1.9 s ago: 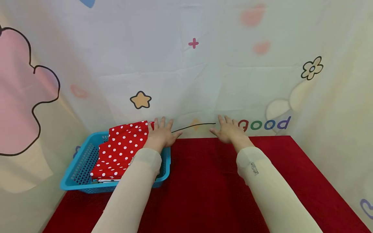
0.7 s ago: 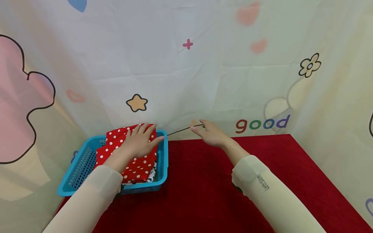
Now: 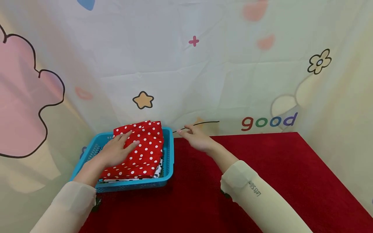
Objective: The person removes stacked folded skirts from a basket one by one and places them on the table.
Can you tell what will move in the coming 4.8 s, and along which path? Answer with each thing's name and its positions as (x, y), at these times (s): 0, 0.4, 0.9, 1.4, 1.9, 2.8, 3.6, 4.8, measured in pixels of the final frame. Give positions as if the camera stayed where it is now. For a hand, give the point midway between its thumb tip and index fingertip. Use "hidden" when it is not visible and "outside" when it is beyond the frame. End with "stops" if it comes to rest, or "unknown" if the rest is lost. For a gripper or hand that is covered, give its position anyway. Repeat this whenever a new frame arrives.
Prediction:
red polka-dot folded skirt: (136, 151) (136, 151) (136, 151) (136, 151) (137, 149) (131, 148) (127, 147) (127, 144)
left hand: (141, 138) (127, 143) (118, 149) (121, 152) (121, 155) (116, 156) (110, 148) unknown
right hand: (183, 128) (171, 132) (153, 145) (152, 149) (152, 150) (151, 148) (149, 146) (151, 141)

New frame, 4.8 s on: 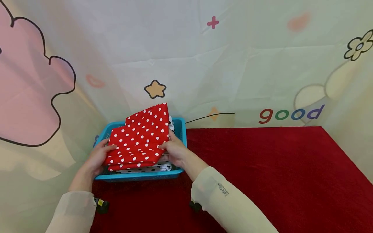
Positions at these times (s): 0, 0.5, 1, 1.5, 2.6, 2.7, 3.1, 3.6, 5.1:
red polka-dot folded skirt: (140, 138) (142, 136) (153, 134) (172, 134) (200, 138) (203, 139) (209, 141) (226, 144) (230, 153)
right hand: (162, 133) (165, 130) (177, 128) (194, 128) (221, 134) (224, 135) (230, 135) (243, 137) (250, 142)

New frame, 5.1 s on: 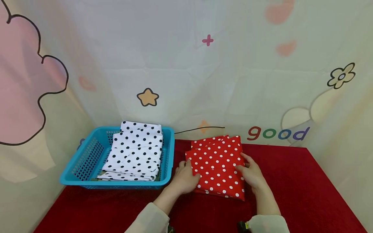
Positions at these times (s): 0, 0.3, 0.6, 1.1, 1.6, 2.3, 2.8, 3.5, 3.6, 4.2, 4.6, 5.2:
left hand: (196, 164) (199, 162) (203, 159) (181, 147) (146, 144) (118, 147) (119, 152) (118, 153) (118, 153) (115, 153) (115, 154) (117, 148)
right hand: (237, 156) (238, 153) (235, 150) (221, 147) (197, 148) (162, 145) (156, 148) (154, 148) (152, 149) (149, 147) (152, 146) (153, 142)

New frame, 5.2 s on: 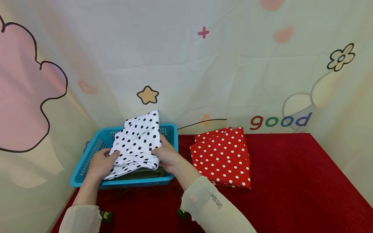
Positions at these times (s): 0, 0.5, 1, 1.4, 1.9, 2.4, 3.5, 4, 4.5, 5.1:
white polka-dot folded skirt: (136, 146) (140, 142) (145, 140) (147, 137) (155, 135) (167, 134) (201, 139) (214, 144) (220, 150) (222, 156)
left hand: (122, 148) (124, 142) (129, 138) (129, 136) (137, 134) (149, 134) (181, 137) (193, 141) (199, 147) (202, 151)
right hand: (157, 140) (162, 135) (168, 132) (170, 131) (177, 129) (188, 129) (220, 137) (233, 142) (237, 146) (240, 150)

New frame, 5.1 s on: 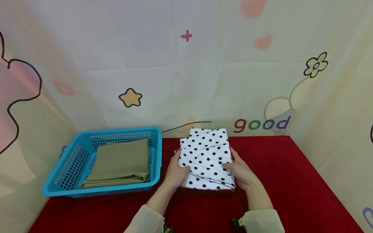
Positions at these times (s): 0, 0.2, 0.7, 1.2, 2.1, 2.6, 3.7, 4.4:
left hand: (188, 155) (188, 154) (188, 156) (191, 160) (191, 159) (189, 154) (148, 147) (125, 148)
right hand: (225, 153) (226, 152) (228, 150) (227, 153) (226, 153) (218, 147) (182, 144) (160, 144)

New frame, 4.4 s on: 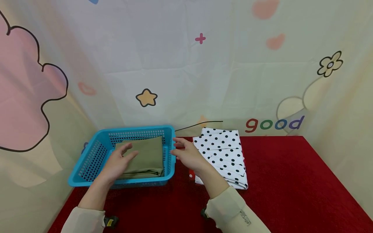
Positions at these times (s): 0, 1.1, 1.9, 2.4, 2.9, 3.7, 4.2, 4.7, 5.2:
left hand: (141, 145) (123, 152) unknown
right hand: (174, 142) (157, 146) (158, 146) (157, 148) (152, 148) (156, 145) (154, 145) (155, 143) (157, 143)

